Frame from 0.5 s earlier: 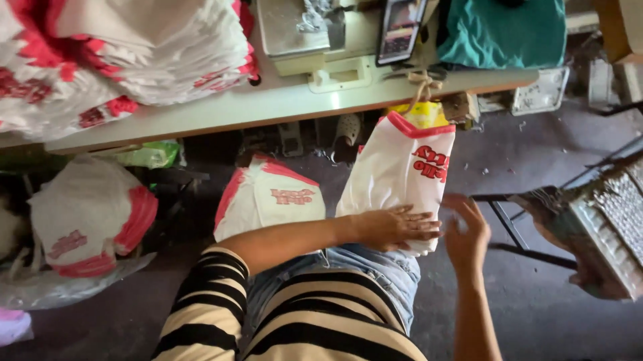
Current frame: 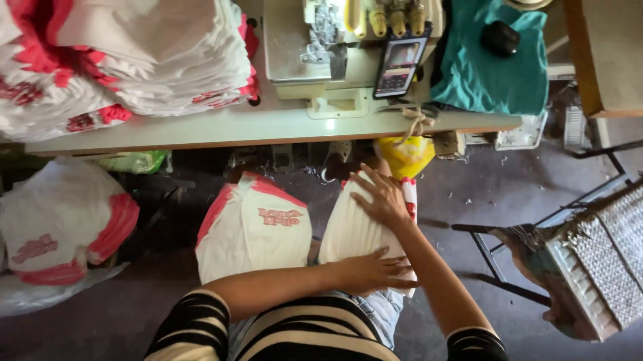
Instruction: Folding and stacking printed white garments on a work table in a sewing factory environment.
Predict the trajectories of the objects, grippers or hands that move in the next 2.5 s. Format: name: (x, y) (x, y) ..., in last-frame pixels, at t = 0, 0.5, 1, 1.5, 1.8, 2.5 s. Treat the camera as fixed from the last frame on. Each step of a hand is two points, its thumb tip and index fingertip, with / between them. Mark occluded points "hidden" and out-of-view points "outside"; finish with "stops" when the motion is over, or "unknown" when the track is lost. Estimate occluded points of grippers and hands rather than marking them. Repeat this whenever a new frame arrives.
stack of white printed shorts with red trim: (368, 229) (379, 234) (390, 230) (388, 225) (390, 222) (249, 109)
left hand: (385, 289)/(420, 283) (393, 288)/(393, 305) (369, 254)/(352, 264) (359, 250)/(344, 261) (357, 243)/(348, 257) (141, 107)/(195, 108)
right hand: (351, 195)/(350, 173) (384, 193)/(376, 163) (405, 193)/(402, 193) (419, 187)/(418, 192) (426, 187)/(421, 189) (343, 89)/(317, 130)

